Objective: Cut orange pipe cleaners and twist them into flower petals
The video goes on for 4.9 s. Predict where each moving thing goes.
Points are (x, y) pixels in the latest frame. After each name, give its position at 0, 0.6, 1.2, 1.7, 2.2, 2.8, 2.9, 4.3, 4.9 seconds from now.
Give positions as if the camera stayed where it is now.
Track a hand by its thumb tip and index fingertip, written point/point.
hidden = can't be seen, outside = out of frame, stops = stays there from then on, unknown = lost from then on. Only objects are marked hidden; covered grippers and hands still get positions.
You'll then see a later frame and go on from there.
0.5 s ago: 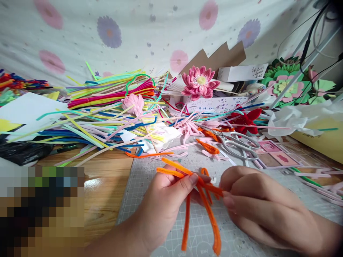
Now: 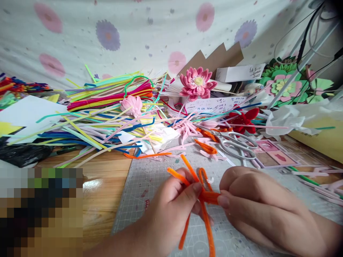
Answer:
orange pipe cleaner bundle: (200, 193) (195, 189) (183, 182) (184, 184) (181, 187) (189, 195) (191, 198) (203, 193) (190, 180)
left hand: (204, 182)/(206, 187) (201, 179)/(206, 175) (182, 166)/(190, 174) (184, 170)/(190, 182) (173, 174)/(188, 183) (197, 178)/(202, 194) (199, 181)/(203, 196) (197, 204)/(202, 222) (197, 186)/(199, 177)
right hand: (227, 199)/(224, 215) (212, 190)/(203, 194) (197, 194)/(199, 195) (197, 195)/(194, 198) (201, 196)/(204, 197) (199, 190)/(198, 188) (198, 192)/(199, 185) (197, 182)/(185, 160) (194, 178)/(197, 182)

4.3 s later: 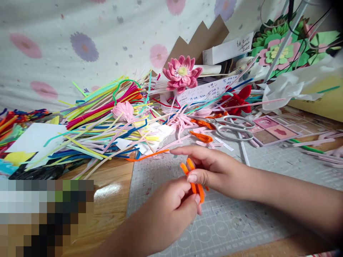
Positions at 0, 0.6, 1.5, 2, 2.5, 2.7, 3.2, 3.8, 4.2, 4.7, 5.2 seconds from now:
orange pipe cleaner bundle: (195, 184) (183, 174) (180, 167) (176, 164) (175, 164) (175, 163) (179, 164) (178, 163) (179, 167) (186, 174) (190, 174)
folded orange pipe cleaner: (207, 188) (207, 188) (207, 188) (208, 182) (191, 163) (192, 169) (189, 172) (182, 178) (181, 179) (188, 196) hidden
left hand: (193, 194)/(199, 210) (191, 178)/(193, 169) (182, 170)/(186, 180) (179, 166)/(180, 172) (175, 161)/(178, 172) (175, 160)/(179, 171) (179, 162)/(182, 173) (178, 166)/(176, 178) (177, 167)/(182, 176) (189, 173)/(190, 186) (193, 180)/(205, 185)
right hand: (186, 176)/(173, 157) (186, 171)/(189, 175) (194, 157)/(197, 160) (205, 165)/(204, 167) (202, 154)/(212, 157) (204, 160)/(217, 167) (203, 172)/(206, 178) (188, 179)/(198, 186) (180, 182)/(193, 176) (185, 175)/(187, 170) (193, 168)/(199, 175)

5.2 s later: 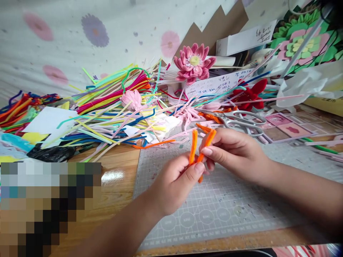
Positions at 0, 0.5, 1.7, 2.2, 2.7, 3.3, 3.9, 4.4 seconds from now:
orange pipe cleaner bundle: (199, 158) (196, 164) (188, 157) (195, 165) (193, 161) stops
left hand: (202, 164)/(212, 171) (211, 176)/(207, 171) (192, 161)/(183, 174) (194, 162)/(193, 179) (188, 154)/(187, 168) (192, 162)/(190, 174) (191, 166)/(193, 178) (195, 167)/(188, 180)
right hand: (202, 152)/(208, 160) (205, 147)/(213, 153) (205, 146)/(198, 134) (198, 167)/(194, 166) (191, 168)/(189, 159) (198, 167)/(194, 161) (199, 162)/(198, 161) (201, 163)/(201, 163)

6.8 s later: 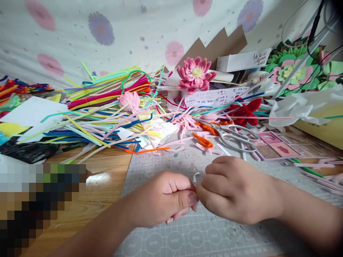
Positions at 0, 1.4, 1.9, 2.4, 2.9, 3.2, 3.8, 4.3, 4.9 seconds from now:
orange pipe cleaner bundle: (196, 188) (195, 188) (188, 192) (189, 189) (191, 185) (191, 177) (191, 179) (190, 188) (189, 192)
left hand: (200, 194)/(186, 212) (193, 181)/(192, 193) (191, 182)/(184, 193) (188, 178)/(188, 191) (196, 193)/(198, 191) (192, 181)/(189, 188) (192, 186)/(194, 199) (190, 192)/(181, 210) (191, 177)/(188, 180)
right hand: (201, 196)/(206, 197) (205, 179)/(201, 181) (188, 176)/(192, 175) (185, 173)/(191, 176) (191, 165)/(194, 169) (193, 174)/(193, 169) (195, 183)/(194, 182) (188, 186)/(194, 189) (187, 188)/(193, 192)

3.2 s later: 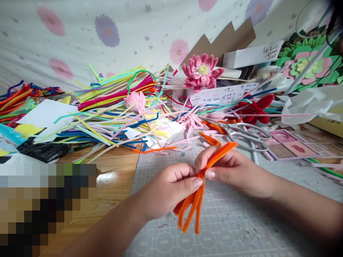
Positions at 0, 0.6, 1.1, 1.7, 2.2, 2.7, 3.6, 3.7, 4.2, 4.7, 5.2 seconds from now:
orange pipe cleaner bundle: (202, 176) (201, 179) (202, 188) (200, 192) (197, 201) (199, 180) (198, 184) (194, 187) (188, 192) (186, 197) (202, 169)
left hand: (203, 181)/(200, 188) (202, 186)/(206, 199) (201, 192)/(192, 210) (202, 177)/(199, 180) (196, 178)/(192, 190) (184, 162)/(185, 166) (186, 156)/(188, 163) (186, 158)/(188, 166) (188, 167)/(190, 173) (189, 161)/(188, 168) (196, 167)/(199, 177)
right hand: (204, 173)/(204, 169) (206, 183)/(205, 182) (200, 186)/(206, 189) (199, 188)/(205, 192) (200, 175)/(200, 169) (211, 153)/(215, 155) (191, 184)/(198, 183) (189, 185)/(196, 185) (188, 208)/(180, 201) (185, 217)/(181, 203) (201, 175)/(197, 175)

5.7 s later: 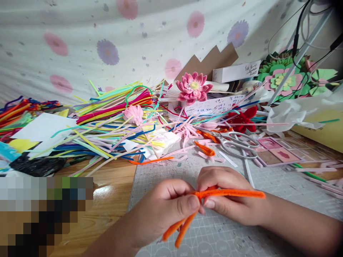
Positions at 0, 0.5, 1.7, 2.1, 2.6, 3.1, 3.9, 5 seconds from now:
orange pipe cleaner bundle: (199, 195) (203, 196) (200, 195) (201, 197) (194, 183) (192, 181) (191, 185) (200, 221)
left hand: (198, 196)/(197, 212) (201, 199)/(193, 213) (198, 191)/(192, 211) (204, 205)/(199, 212) (195, 186)/(188, 201) (196, 182)/(198, 197) (200, 201)/(191, 204) (200, 230)/(196, 241)
right hand: (204, 204)/(201, 200) (213, 193)/(207, 204) (201, 194)/(207, 196) (200, 190)/(202, 191) (199, 175)/(202, 181) (194, 183)/(196, 185) (201, 185)/(197, 185) (203, 228)/(198, 201)

